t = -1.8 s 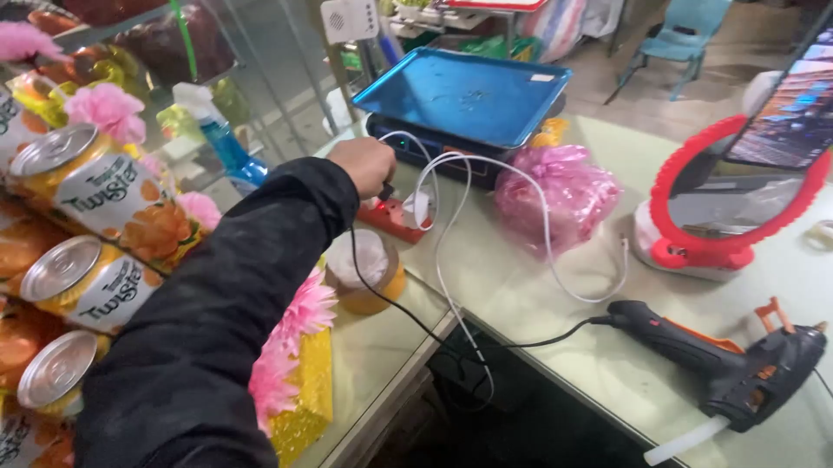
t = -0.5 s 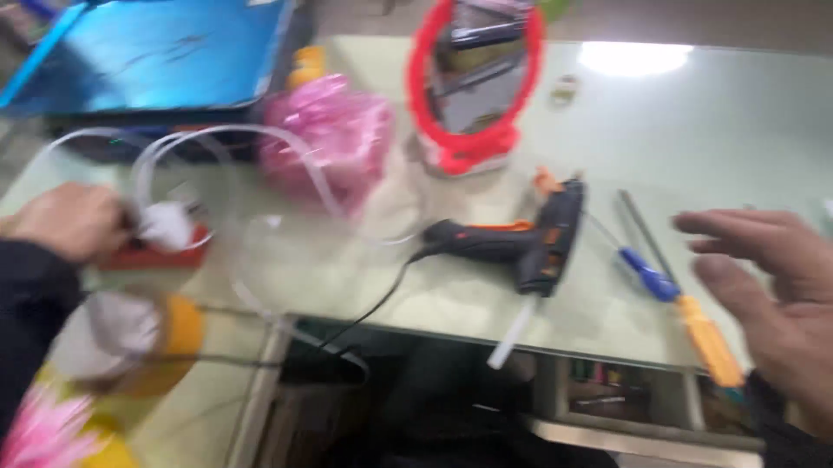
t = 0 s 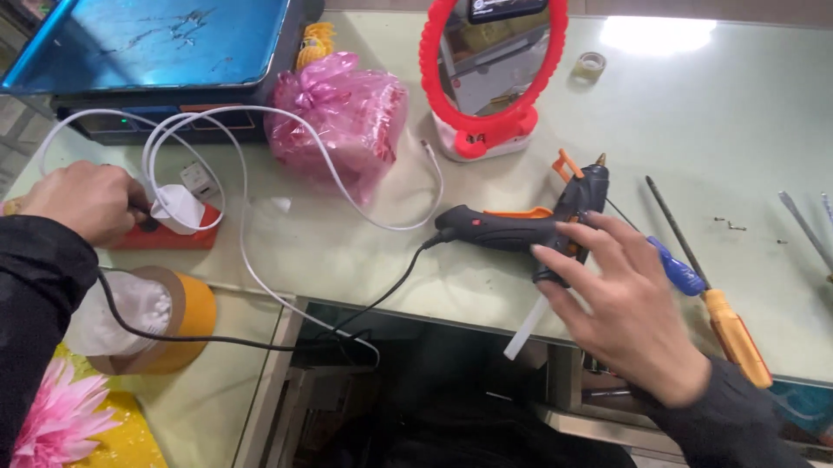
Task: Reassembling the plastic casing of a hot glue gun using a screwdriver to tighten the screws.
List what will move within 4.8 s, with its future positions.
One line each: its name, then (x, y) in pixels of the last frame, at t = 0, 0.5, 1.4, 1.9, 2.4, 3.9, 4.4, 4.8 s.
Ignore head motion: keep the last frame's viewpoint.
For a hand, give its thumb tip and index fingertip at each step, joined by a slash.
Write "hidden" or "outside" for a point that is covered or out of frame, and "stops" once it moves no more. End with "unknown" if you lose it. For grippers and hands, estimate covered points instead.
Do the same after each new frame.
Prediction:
black and orange hot glue gun: (553, 230) (553, 230) (553, 230) (553, 230) (553, 230) (553, 231) (569, 173) (621, 235)
black power plug with cord: (143, 218) (146, 222) (143, 218) hidden hidden (272, 188) stops
left hand: (141, 221)/(144, 214) (136, 218)/(145, 211) (134, 219)/(129, 216) (149, 203)/(138, 199) (166, 205)/(158, 194) (510, 253)/(536, 204) (524, 165)/(553, 187) (558, 222)/(593, 238)
right hand: (544, 284)/(541, 249) (484, 268)/(478, 229) (491, 271)/(474, 229) (471, 265)/(450, 218) (131, 226)/(161, 200) (687, 412)/(671, 392) (647, 380)/(634, 351) (604, 329)/(594, 313)

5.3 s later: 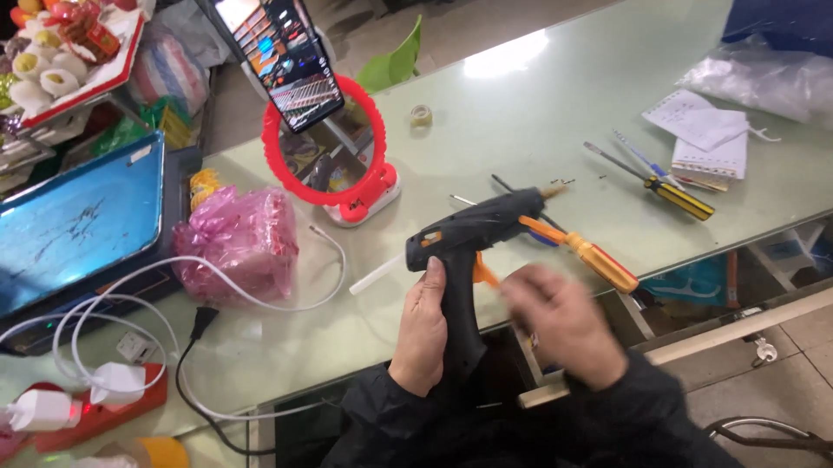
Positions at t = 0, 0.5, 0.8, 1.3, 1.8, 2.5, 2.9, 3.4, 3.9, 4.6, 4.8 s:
black and orange hot glue gun: (458, 251) (452, 250) (441, 247) (426, 251) (431, 255) (415, 248) (403, 254) (371, 250) (382, 246) (379, 252) (388, 248)
blue-handled screwdriver: (534, 233) (534, 233) (534, 233) (534, 233) (534, 233) (534, 233) (534, 233) (534, 233) (527, 225) (574, 400) (551, 393)
screwdriver with yellow and red handle: (573, 241) (573, 241) (573, 241) (573, 241) (573, 241) (573, 241) (573, 241) (573, 241) (550, 222) (572, 234) (572, 234)
left hand: (436, 258)/(477, 259) (429, 247)/(461, 271) (423, 252)/(450, 257) (421, 258)/(432, 252) (429, 273)/(442, 263) (407, 264)/(425, 253) (407, 267)/(444, 273) (384, 256)/(412, 263) (384, 254)/(417, 266) (387, 265)/(419, 272) (394, 266)/(428, 270)
right hand: (498, 288)/(505, 307) (477, 296)/(483, 315) (496, 278)/(490, 289) (479, 289)/(467, 292) (498, 274)/(486, 281) (476, 331)/(467, 301) (470, 354)/(463, 323) (596, 264)/(602, 239) (546, 249)/(554, 228) (589, 412)/(560, 390) (565, 405)/(542, 383)

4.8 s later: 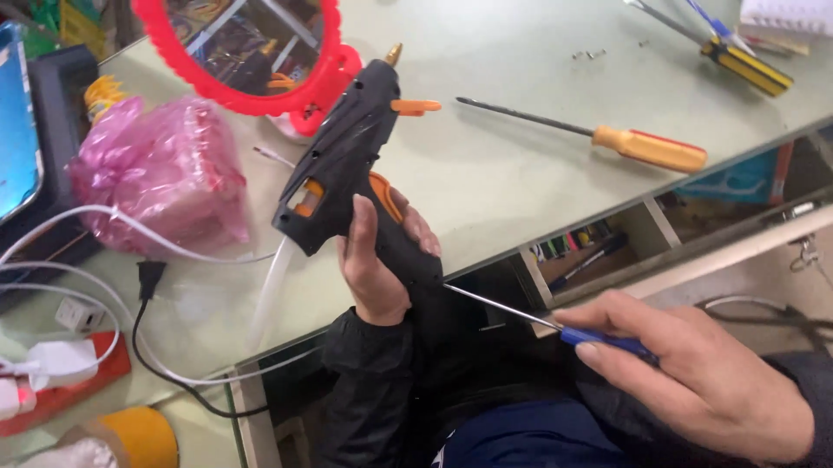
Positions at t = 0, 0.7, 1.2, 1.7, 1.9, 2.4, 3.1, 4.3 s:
black and orange hot glue gun: (345, 182) (349, 175) (369, 165) (397, 165) (398, 168) (381, 175) (362, 182) (317, 177)
blue-handled screwdriver: (566, 333) (545, 308) (552, 298) (540, 316) (535, 305) (536, 280) (513, 297) (488, 235)
left hand: (361, 201)/(408, 199) (363, 204)/(410, 197) (391, 203)/(414, 197) (429, 204)/(430, 210) (430, 208)/(434, 209) (417, 199)/(421, 221) (398, 203)/(406, 211) (369, 202)/(377, 211)
right hand: (586, 350)/(556, 323) (540, 333)/(530, 327) (534, 318)/(530, 312) (531, 304)/(510, 338) (529, 320)/(518, 300) (509, 296)/(506, 238) (511, 293)/(504, 326) (505, 252)/(489, 206)

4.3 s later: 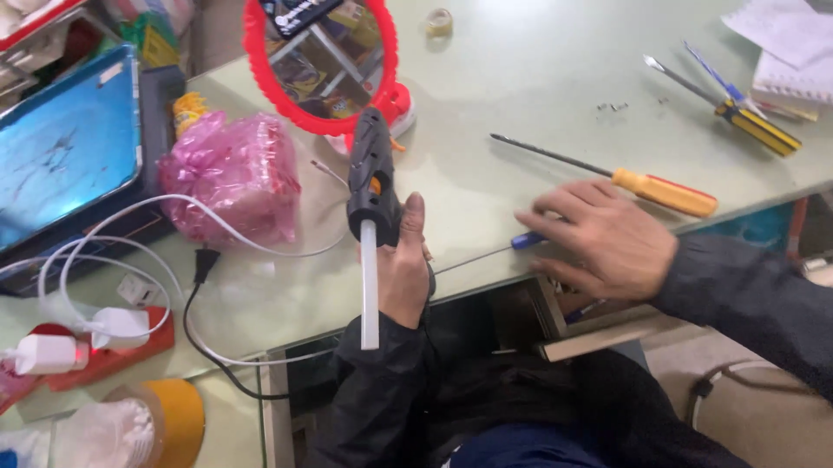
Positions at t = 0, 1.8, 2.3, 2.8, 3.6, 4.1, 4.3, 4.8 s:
black and orange hot glue gun: (372, 182) (327, 245) (302, 198) (338, 155) (356, 163) (357, 155) (365, 156) (364, 152)
blue-handled screwdriver: (518, 243) (516, 325) (509, 271) (504, 231) (499, 234) (494, 226) (505, 220) (500, 222)
left hand: (414, 208)/(418, 217) (364, 266)/(378, 249) (338, 252)/(367, 214) (389, 168)/(391, 173) (404, 179)/(397, 184) (406, 175)/(398, 185) (411, 175)/(406, 186) (414, 178)/(411, 191)
right hand: (530, 267)/(518, 224) (535, 345)/(521, 311) (520, 264)/(527, 270) (508, 235)/(519, 229) (496, 233)/(509, 228) (487, 231)/(495, 212) (495, 247)/(491, 199) (502, 229)/(506, 219)

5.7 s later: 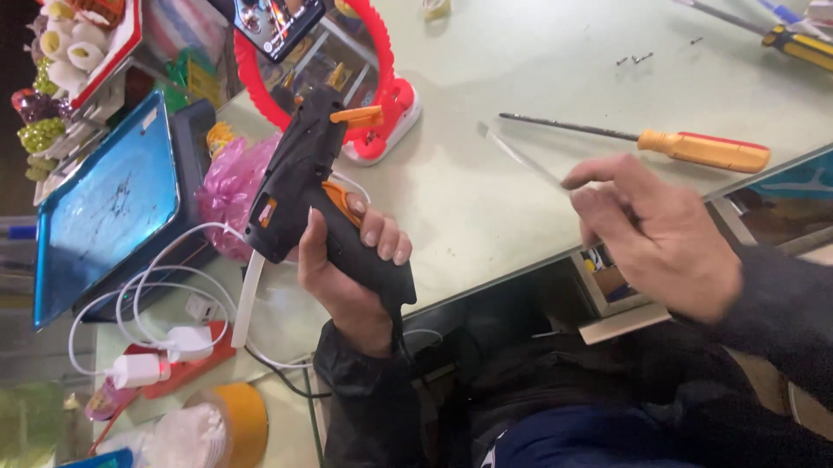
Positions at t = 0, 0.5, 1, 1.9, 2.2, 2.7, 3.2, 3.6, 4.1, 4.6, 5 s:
black and orange hot glue gun: (306, 195) (327, 189) (346, 186) (367, 196) (352, 187) (365, 187) (352, 177) (335, 178) (305, 187) (302, 200) (306, 200)
blue-handled screwdriver: (562, 186) (566, 357) (553, 350) (553, 339) (546, 341) (542, 316) (508, 284) (504, 263) (535, 232) (542, 314) (529, 311)
left hand: (317, 218)/(359, 213) (360, 223)/(393, 217) (380, 223)/(408, 217) (415, 242)/(430, 226) (383, 225)/(412, 215) (404, 226)/(428, 216) (392, 214)/(418, 195) (377, 203)/(396, 189) (340, 209)/(365, 195) (334, 228)/(363, 214) (340, 231)/(370, 214)
right hand: (580, 207)/(559, 204) (575, 355)/(531, 347) (562, 350)/(517, 346) (554, 340)/(513, 327) (550, 336)/(499, 327) (557, 323)/(513, 322) (548, 304)/(510, 302) (509, 267)/(521, 272) (542, 240)/(524, 237) (546, 329)/(521, 296) (534, 325)/(509, 296)

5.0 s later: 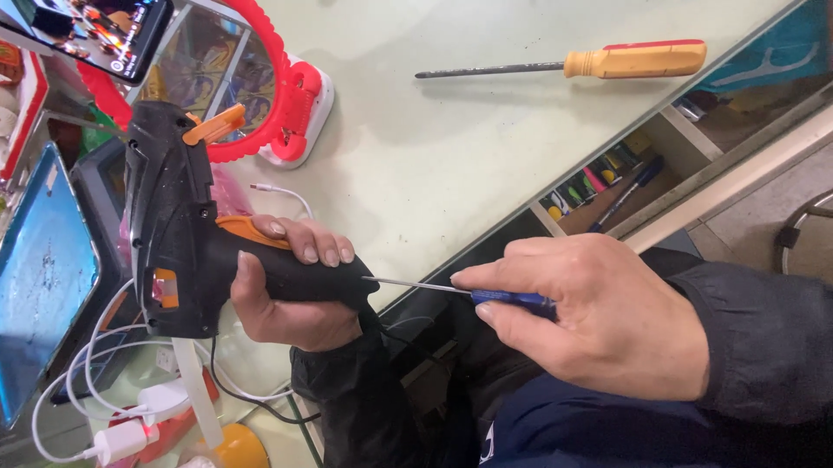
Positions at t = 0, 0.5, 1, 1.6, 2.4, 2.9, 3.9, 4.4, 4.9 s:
black and orange hot glue gun: (193, 241) (210, 237) (237, 219) (294, 195) (296, 185) (270, 196) (265, 202) (245, 197) (244, 213)
blue-handled screwdriver: (476, 295) (462, 285) (481, 267) (444, 271) (410, 256) (425, 265) (400, 252) (416, 246) (442, 263)
left hand: (246, 263)/(281, 234) (266, 261)/(299, 224) (229, 262)/(312, 224) (280, 235)/(357, 213) (279, 230)/(365, 211) (269, 238)/(347, 212) (317, 223)/(330, 212) (332, 226)/(332, 206) (331, 230)/(318, 218)
right hand: (484, 310)/(453, 283) (471, 301)/(442, 279) (489, 283)/(474, 275) (458, 290)/(449, 268) (438, 265)/(488, 279) (433, 255)/(472, 327) (426, 239)/(407, 229) (463, 256)/(415, 228) (458, 263)/(441, 266)

